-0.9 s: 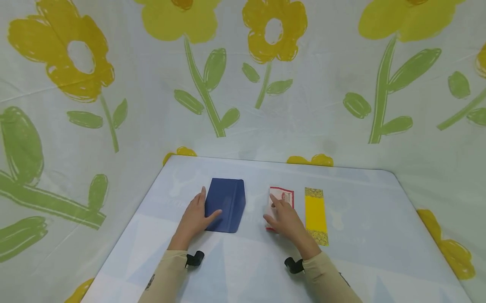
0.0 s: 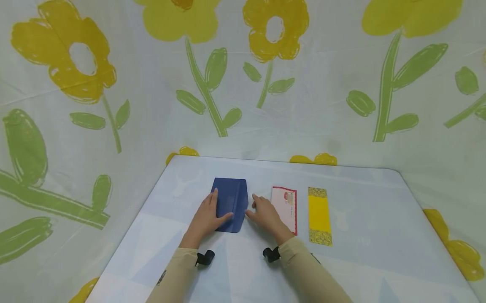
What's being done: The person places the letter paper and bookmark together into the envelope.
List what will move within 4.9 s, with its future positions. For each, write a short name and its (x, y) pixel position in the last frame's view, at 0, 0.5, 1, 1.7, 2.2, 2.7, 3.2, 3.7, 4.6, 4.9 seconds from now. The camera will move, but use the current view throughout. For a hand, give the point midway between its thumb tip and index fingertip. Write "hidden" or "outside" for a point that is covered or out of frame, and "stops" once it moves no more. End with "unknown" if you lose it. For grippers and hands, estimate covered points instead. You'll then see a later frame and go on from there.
left hand: (222, 203) (226, 206) (227, 207) (233, 204) (233, 202) (234, 201) (236, 202) (238, 206) (233, 209) (232, 209)

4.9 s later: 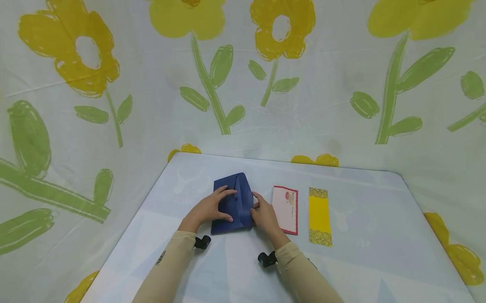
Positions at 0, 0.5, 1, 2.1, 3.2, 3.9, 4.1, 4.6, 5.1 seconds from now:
right hand: (251, 202) (257, 198) (282, 195) (293, 203) (294, 205) (294, 204) (293, 203) (293, 199) (293, 197)

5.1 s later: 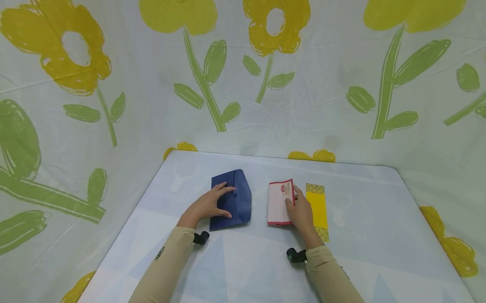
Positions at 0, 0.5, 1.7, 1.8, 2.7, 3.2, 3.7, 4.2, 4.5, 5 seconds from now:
red-bordered folded letter paper: (280, 203) (278, 198) (263, 194) (263, 194) (256, 195) (254, 195) (252, 195) stops
right hand: (290, 193) (288, 188) (272, 184) (271, 184) (263, 185) (260, 184) (258, 183) (257, 183) stops

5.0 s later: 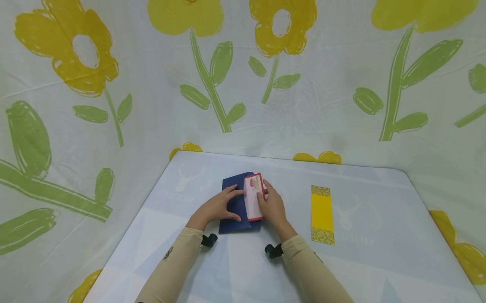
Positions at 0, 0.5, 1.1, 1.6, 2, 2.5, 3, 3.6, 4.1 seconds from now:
right hand: (259, 187) (262, 190) (256, 192) (252, 194) (254, 192) (250, 195) (248, 195) (246, 195) (244, 195)

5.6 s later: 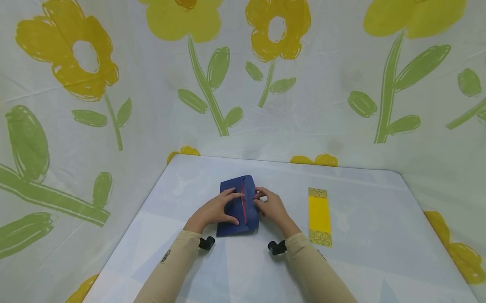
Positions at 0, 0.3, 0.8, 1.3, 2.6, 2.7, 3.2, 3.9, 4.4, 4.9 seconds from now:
yellow bookmark with patterned ends: (320, 216) (320, 216) (320, 216) (320, 216) (317, 215) (317, 215) (316, 213) (313, 210) (310, 206) (298, 203)
right hand: (253, 194) (270, 189) (288, 191) (303, 193) (321, 203) (320, 204) (318, 203) (321, 199) (317, 194) (304, 190)

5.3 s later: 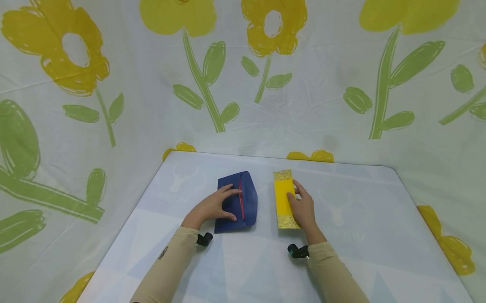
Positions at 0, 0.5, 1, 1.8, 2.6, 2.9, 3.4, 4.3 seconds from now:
yellow bookmark with patterned ends: (286, 199) (269, 201) (266, 202) (266, 203) (266, 203) (265, 204) (265, 205) (262, 203)
right hand: (290, 187) (272, 187) (269, 189) (269, 190) (268, 189) (268, 190) (268, 191) (264, 190)

